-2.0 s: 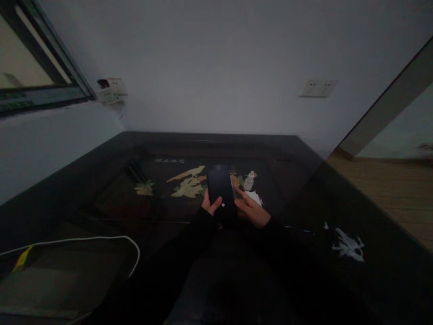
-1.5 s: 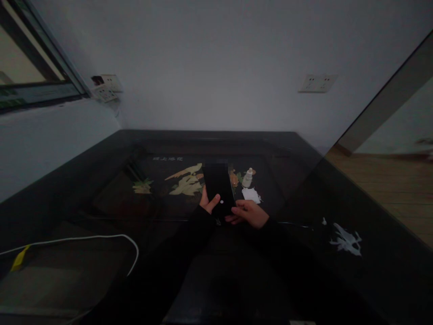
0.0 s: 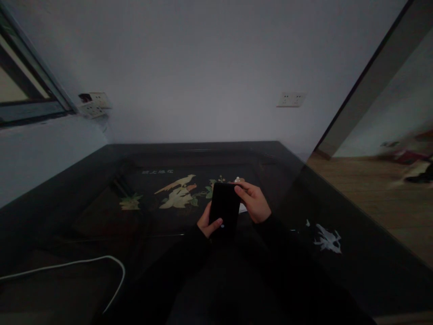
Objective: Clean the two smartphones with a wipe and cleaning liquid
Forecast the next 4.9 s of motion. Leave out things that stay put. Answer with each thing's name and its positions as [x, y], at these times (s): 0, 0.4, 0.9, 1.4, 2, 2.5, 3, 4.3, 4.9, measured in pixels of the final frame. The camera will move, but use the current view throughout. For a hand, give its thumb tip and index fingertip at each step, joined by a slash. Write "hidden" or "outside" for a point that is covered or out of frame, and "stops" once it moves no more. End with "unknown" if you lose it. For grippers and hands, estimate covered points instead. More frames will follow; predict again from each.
black smartphone: [224, 211] [224, 210] [229, 210] [219, 200] [219, 206] stops
black phone case: [225, 211] [225, 210] [229, 210] [219, 200] [219, 206] stops
left hand: [221, 218]/[217, 199] [221, 218]/[219, 198] [222, 226]/[223, 209] [218, 216]/[216, 204] [221, 226]/[212, 205] [217, 227]/[209, 209] [216, 228]/[207, 204] [219, 226]/[209, 199] [206, 210]/[202, 194]
right hand: [235, 188]/[229, 185] [233, 185]/[230, 184] [238, 180]/[234, 178] [226, 212]/[225, 200] [225, 213]/[223, 205] [226, 214]/[227, 204] [232, 206]/[230, 200] [236, 194]/[240, 184] [243, 190]/[244, 183]

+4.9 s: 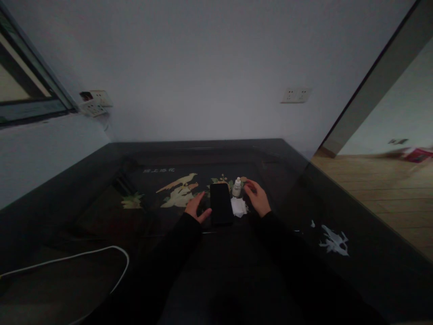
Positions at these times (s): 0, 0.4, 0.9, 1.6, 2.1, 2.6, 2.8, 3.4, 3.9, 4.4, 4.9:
left hand: [207, 209]/[203, 193] [182, 194]/[183, 188] [214, 214]/[207, 194] [221, 226]/[209, 197] [220, 227]/[210, 198] [220, 227]/[208, 197] [220, 227]/[209, 197] [221, 226]/[209, 198] [213, 208]/[209, 198] [221, 228]/[211, 198] [219, 220]/[209, 197]
right hand: [245, 188]/[246, 182] [265, 194]/[262, 193] [238, 205]/[232, 199] [235, 206]/[229, 197] [235, 207]/[230, 199] [235, 206]/[230, 198] [234, 202]/[232, 201] [232, 204]/[229, 207] [229, 207]/[231, 201] [235, 206]/[229, 200] [233, 204]/[228, 201]

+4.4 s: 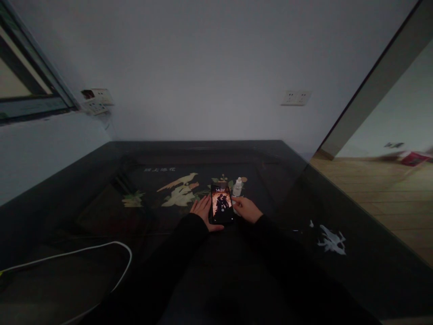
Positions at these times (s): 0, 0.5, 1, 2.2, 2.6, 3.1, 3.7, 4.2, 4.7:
black smartphone: [222, 203] [222, 203] [218, 202] [235, 213] [235, 214] [240, 216] [240, 216] [237, 220] [236, 220]
black phone case: [222, 203] [222, 203] [218, 202] [235, 213] [235, 214] [240, 216] [240, 216] [237, 220] [236, 220]
left hand: [221, 227]/[212, 197] [220, 219]/[210, 197] [215, 198]/[207, 189] [213, 226]/[215, 215] [213, 232]/[216, 222] [215, 236]/[219, 227] [216, 238]/[220, 227] [211, 226]/[215, 213] [211, 224]/[214, 216]
right hand: [235, 206]/[230, 200] [233, 204]/[228, 201] [230, 207]/[228, 202] [252, 203]/[248, 202] [251, 204]/[248, 204] [256, 202]/[252, 204] [255, 201]/[253, 208] [253, 206]/[252, 212] [252, 207]/[251, 211]

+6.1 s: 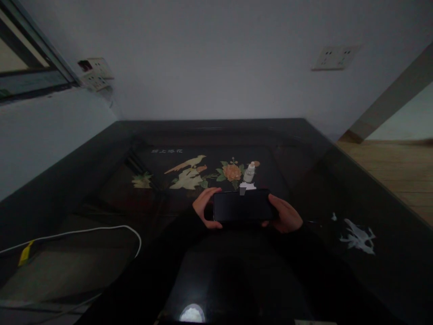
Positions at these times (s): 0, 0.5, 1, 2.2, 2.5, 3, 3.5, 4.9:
black smartphone: [242, 206] [241, 209] [237, 213] [195, 198] [199, 198] [205, 188] hidden [206, 187]
black phone case: [242, 207] [243, 210] [242, 214] [229, 210] [227, 203] [227, 191] [231, 187] hidden
left hand: [224, 226]/[221, 191] [225, 227]/[221, 194] [223, 235]/[220, 196] [198, 188]/[192, 183] [201, 190]/[192, 178] [207, 182]/[196, 168] unknown
right hand: [265, 195]/[262, 201] [262, 197]/[259, 197] [263, 199]/[259, 200] [245, 224]/[241, 218] [238, 220]/[239, 220] [231, 207]/[233, 207] [234, 204]/[236, 203] [248, 163]/[253, 164]

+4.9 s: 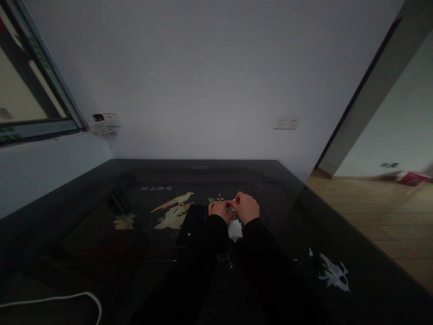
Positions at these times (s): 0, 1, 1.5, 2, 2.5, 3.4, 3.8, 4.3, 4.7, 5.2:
small white bottle cap: [235, 200] [235, 201] [233, 201] [242, 195] [238, 219] [234, 200] stops
right hand: [230, 201]/[235, 201] [231, 203]/[234, 197] [233, 201]/[233, 202] [242, 194]/[242, 194] [241, 216]/[241, 218] [234, 202]/[231, 199] [233, 202]/[233, 202] [234, 202]/[232, 198] [232, 202]/[234, 197] [243, 210]/[244, 210]

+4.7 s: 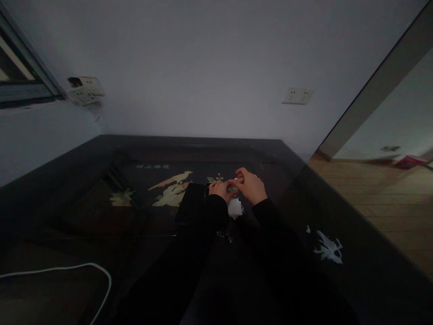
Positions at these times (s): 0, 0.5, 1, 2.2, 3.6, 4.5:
black phone case: hidden hidden hidden [216, 200] [215, 208] [213, 205]
white wipe: [235, 208] [235, 208] [236, 209] [237, 206] [218, 189] [216, 192]
left hand: [237, 190]/[232, 186] [231, 192]/[227, 187] [232, 202]/[229, 200] [235, 208]/[231, 206] [211, 209]/[205, 189] [209, 206]/[204, 193]
right hand: [233, 181]/[236, 176] [244, 189]/[245, 189] [236, 210]/[237, 200] [235, 208]/[233, 199] [217, 190]/[218, 187] [214, 192]/[214, 189]

